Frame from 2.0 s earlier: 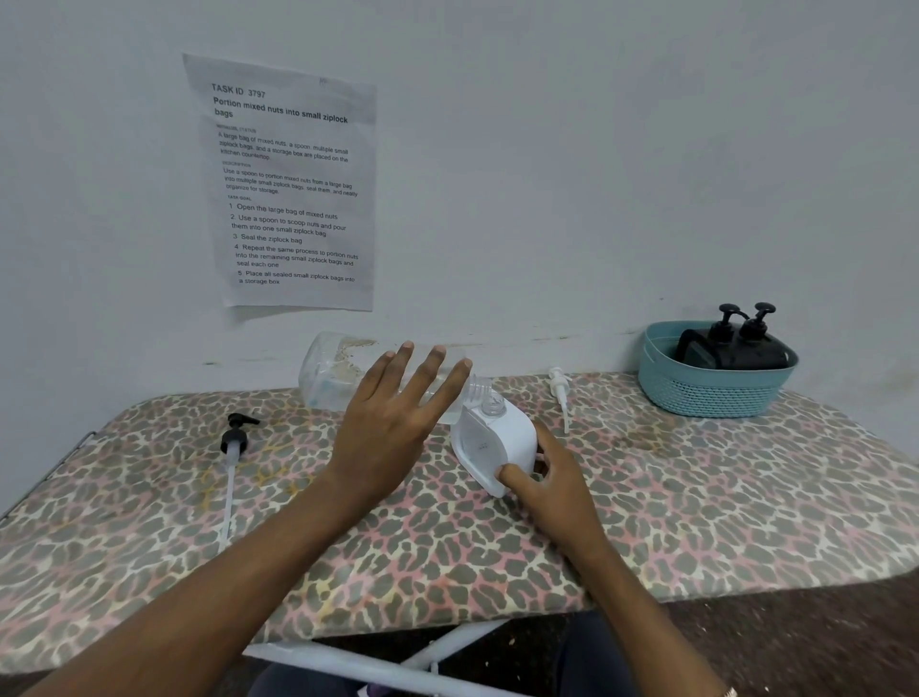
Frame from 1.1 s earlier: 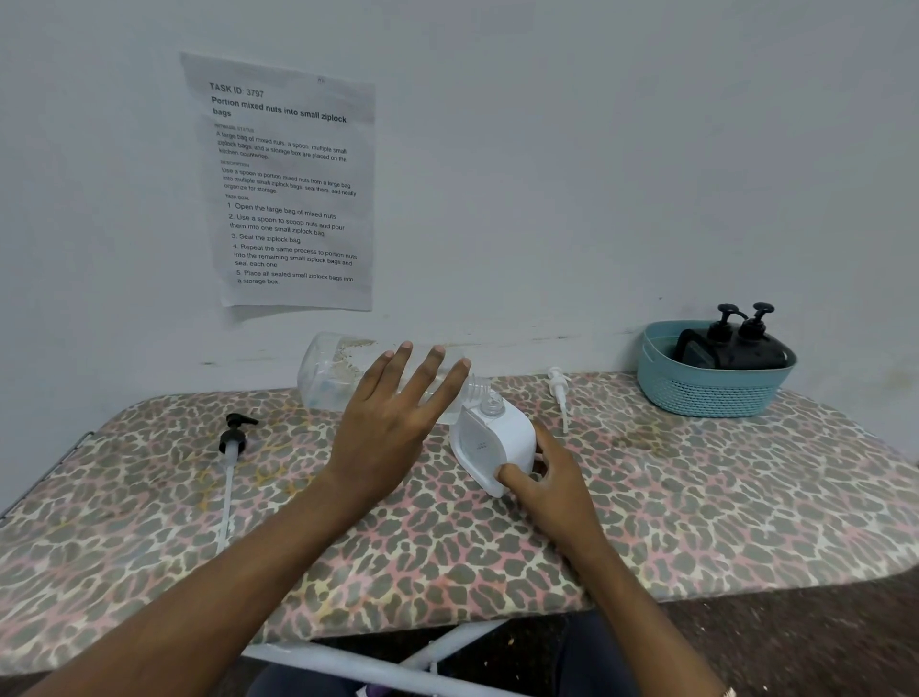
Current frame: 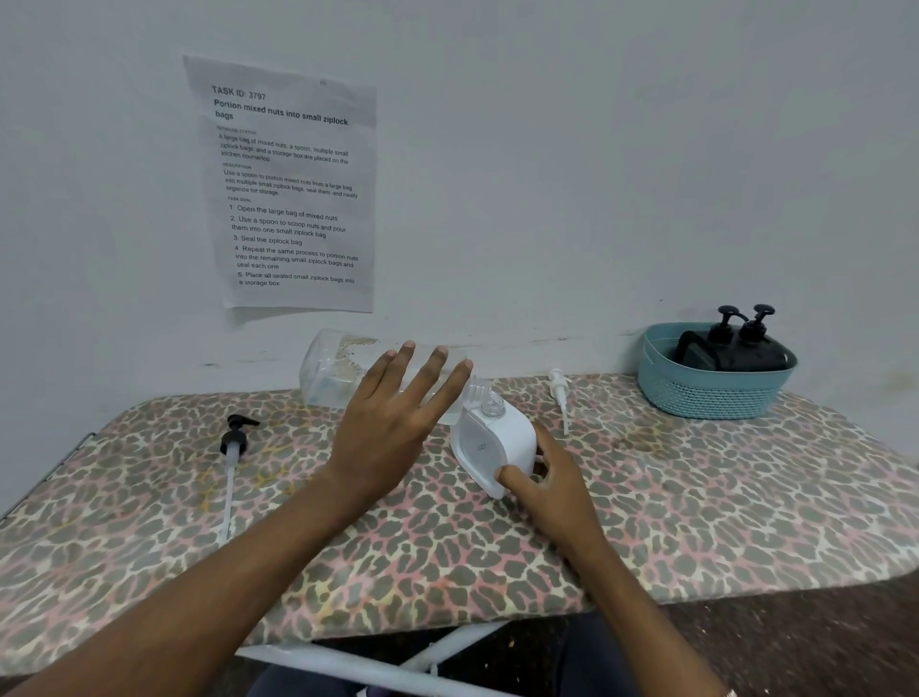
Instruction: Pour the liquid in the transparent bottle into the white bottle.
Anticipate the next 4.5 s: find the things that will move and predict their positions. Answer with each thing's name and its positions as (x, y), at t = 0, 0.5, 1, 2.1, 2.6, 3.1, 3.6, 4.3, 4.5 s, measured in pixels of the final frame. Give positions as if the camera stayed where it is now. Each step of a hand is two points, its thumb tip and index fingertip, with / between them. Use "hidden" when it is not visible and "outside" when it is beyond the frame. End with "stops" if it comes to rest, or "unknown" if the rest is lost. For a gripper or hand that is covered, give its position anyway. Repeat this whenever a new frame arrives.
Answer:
transparent plastic bottle: (382, 377) (382, 375) (383, 373) (385, 369) (385, 368) (387, 366) (388, 363) (392, 356) (393, 356)
left hand: (389, 395)/(452, 353) (393, 392)/(453, 354) (390, 392)/(454, 353) (393, 388)/(456, 352) (390, 389)/(458, 352) (395, 384)/(458, 352) (406, 375)/(460, 352) (420, 370)/(464, 353) (423, 368)/(465, 351)

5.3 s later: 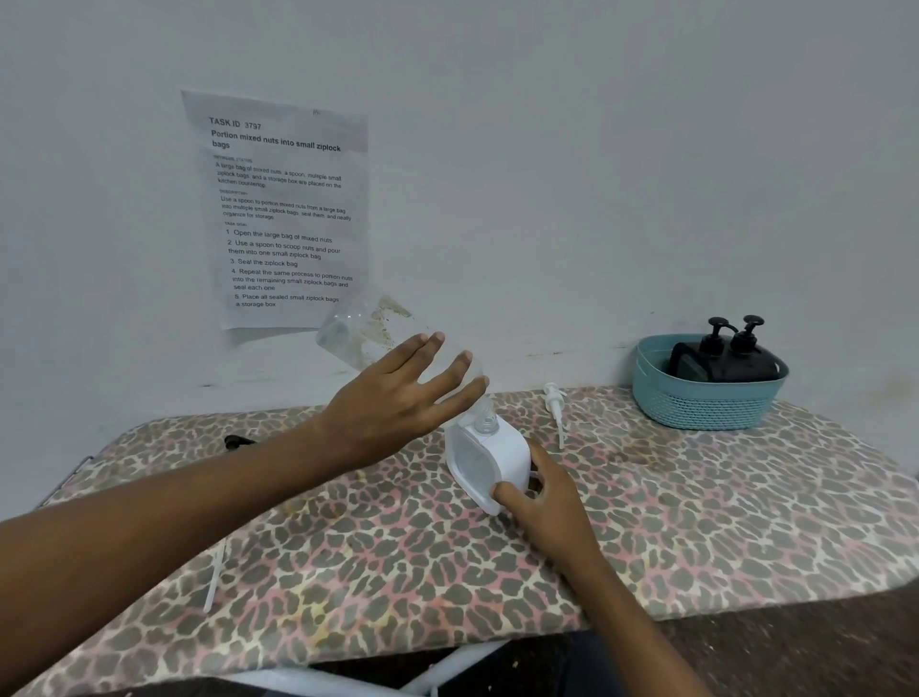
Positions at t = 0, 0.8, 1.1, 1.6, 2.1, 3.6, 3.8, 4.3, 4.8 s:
transparent plastic bottle: (399, 358) (424, 336) (430, 332) (435, 330) (423, 338) (326, 422) stops
left hand: (424, 375)/(472, 364) (445, 372)/(489, 366) (450, 375)/(495, 365) (448, 376)/(497, 365) (439, 375)/(484, 366) (353, 414)/(296, 386) (356, 417)/(291, 379) (395, 385)/(301, 329) (505, 459)/(453, 409)

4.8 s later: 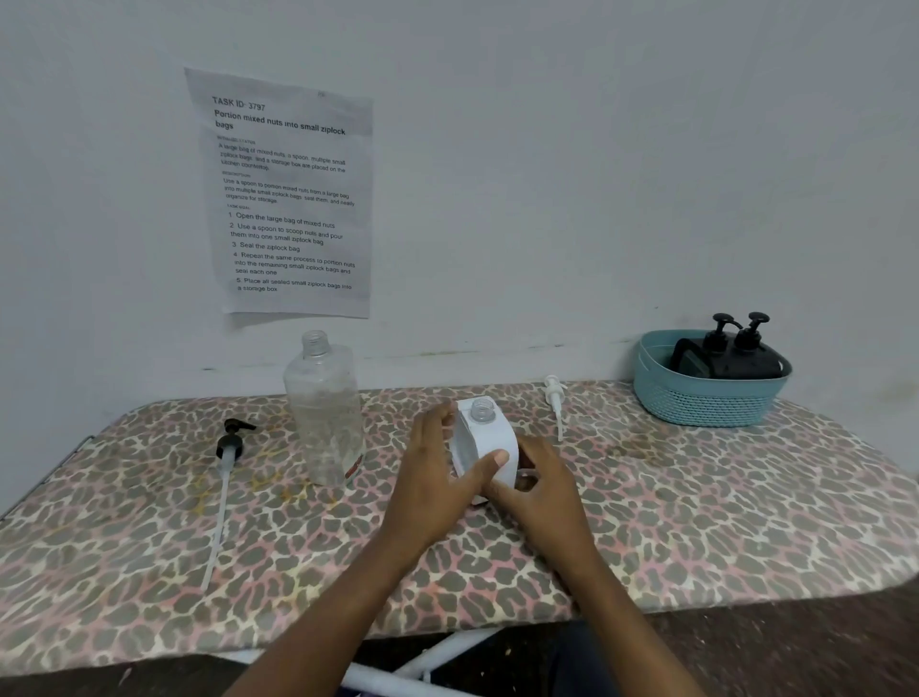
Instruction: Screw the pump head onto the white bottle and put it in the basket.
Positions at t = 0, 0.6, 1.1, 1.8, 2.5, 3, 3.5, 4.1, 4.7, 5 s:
white pump head: (554, 392) (554, 392) (552, 398) (547, 359) (501, 266) (485, 354) (474, 387) (474, 389) stops
left hand: (503, 450)/(452, 399) (516, 461)/(467, 408) (486, 461)/(456, 427) stops
right hand: (483, 471)/(495, 438) (511, 485)/(494, 451) (542, 378)/(562, 383) (538, 363)/(558, 361) (503, 271)/(497, 268) (484, 365)/(487, 346) (476, 405)/(479, 388) (471, 409)/(482, 401) (477, 405)/(473, 375) (458, 407)/(482, 397)

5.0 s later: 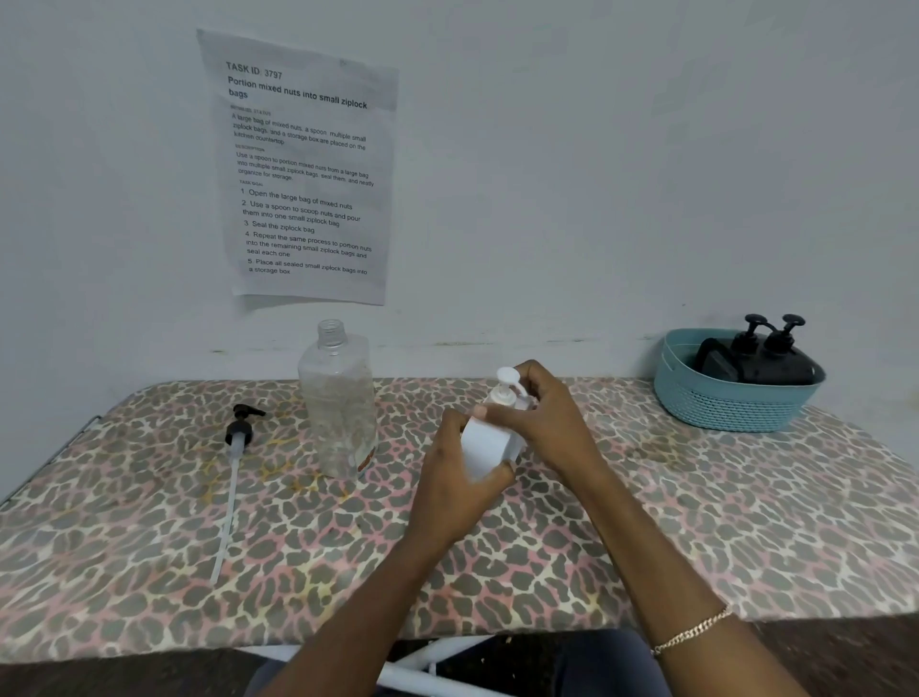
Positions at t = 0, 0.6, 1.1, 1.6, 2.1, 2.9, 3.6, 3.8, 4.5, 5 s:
white square bottle: (491, 441) (489, 444) (492, 441) (491, 440) (487, 440) (486, 441) (492, 438) (493, 443) (609, 358) (710, 298)
white pump head: (505, 389) (502, 390) (500, 390) (501, 390) (502, 392) (502, 388) (503, 393) (502, 393) (644, 290) (748, 235)
left hand: (510, 458)/(480, 424) (510, 458)/(482, 420) (511, 457)/(477, 427) (509, 459)/(482, 416) (505, 458)/(487, 414) (505, 457)/(484, 413) (506, 456)/(485, 415) (498, 454)/(478, 426) (596, 352)/(613, 319) (684, 271)/(674, 265)
right hand: (478, 405)/(503, 395) (469, 403)/(493, 391) (495, 408)/(495, 391) (493, 408)/(479, 389) (490, 405)/(490, 385) (500, 392)/(498, 381) (488, 418)/(500, 382) (503, 436)/(502, 385) (646, 350)/(648, 328) (732, 283)/(780, 289)

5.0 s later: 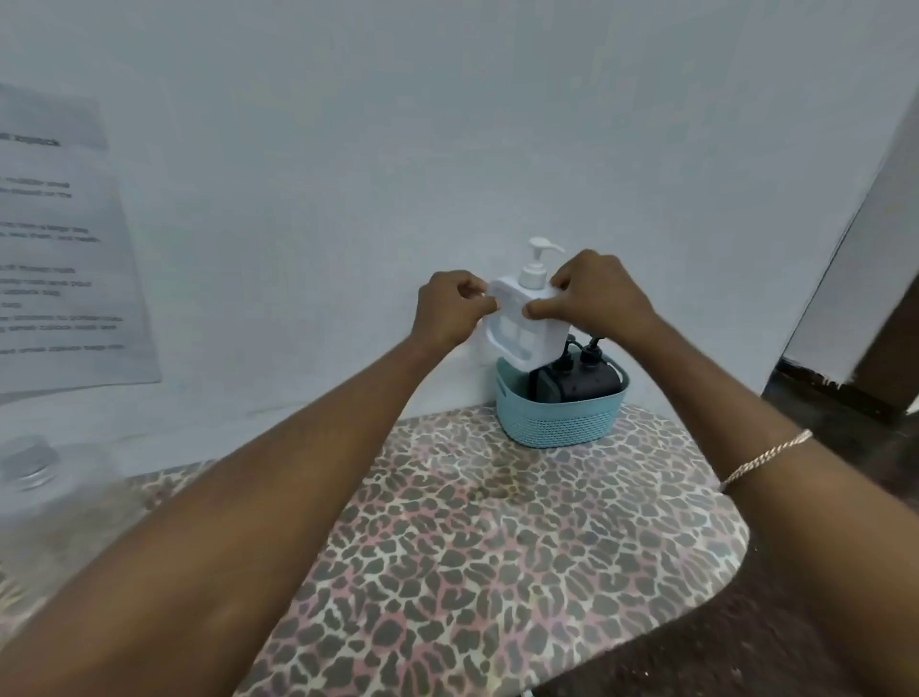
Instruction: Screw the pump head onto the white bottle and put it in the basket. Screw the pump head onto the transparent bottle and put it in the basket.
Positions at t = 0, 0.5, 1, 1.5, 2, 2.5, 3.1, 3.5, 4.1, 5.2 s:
white square bottle: (526, 323) (531, 362) (531, 377) (529, 379) stops
white pump head: (536, 266) (542, 312) (538, 344) (536, 356) (532, 358) (524, 367) stops
left hand: (492, 303)/(484, 297) (505, 334)/(504, 331) (503, 357)/(508, 350) (505, 371)/(510, 358) (494, 396)/(485, 364) (348, 497)/(341, 442) outside outside outside outside
right hand: (529, 314)/(569, 316) (530, 351)/(563, 350) (524, 375)/(549, 378) (531, 382)/(543, 389) (517, 396)/(535, 378) (389, 467)/(410, 428) outside outside outside outside

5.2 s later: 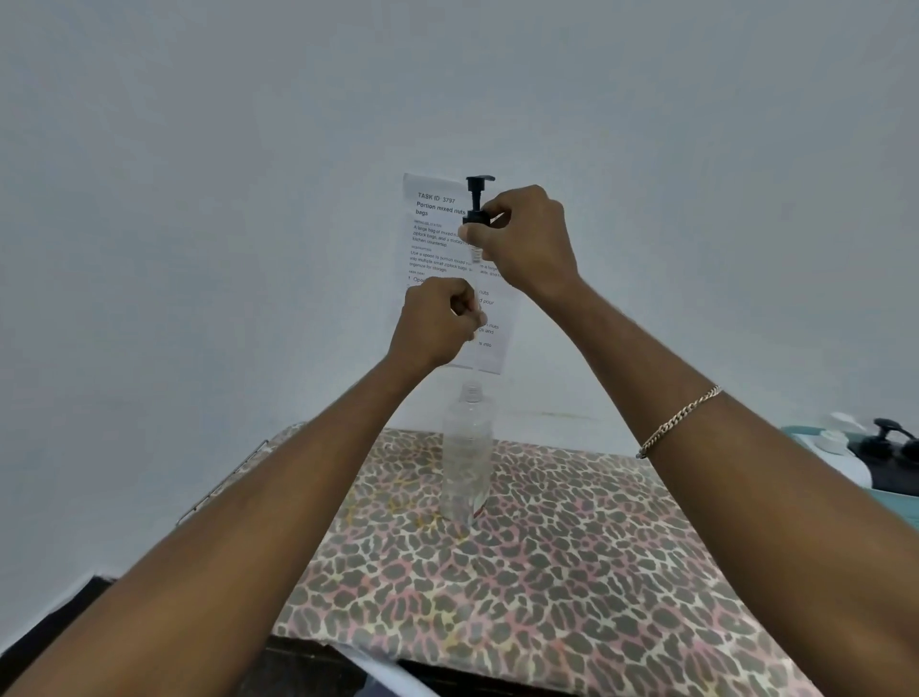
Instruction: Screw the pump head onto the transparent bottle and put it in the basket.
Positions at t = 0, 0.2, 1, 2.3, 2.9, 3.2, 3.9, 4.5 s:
transparent plastic bottle: (467, 454) (467, 454) (469, 449) (573, 484) stops
black pump head with long tube: (477, 218) (478, 242) (473, 374) (577, 410) (586, 415) stops
left hand: (475, 317)/(468, 320) (476, 336)/(468, 339) (497, 445)/(458, 418) (584, 486)/(568, 449) (582, 490)/(573, 451) (579, 488)/(568, 449) (583, 487)/(566, 447) (585, 490)/(568, 464)
right hand: (465, 229)/(479, 228) (466, 254)/(481, 252) (467, 386)/(472, 374) (583, 429)/(567, 403) (591, 432)/(576, 405) (553, 424)/(583, 406) (564, 422)/(585, 407) (583, 427)/(579, 403)

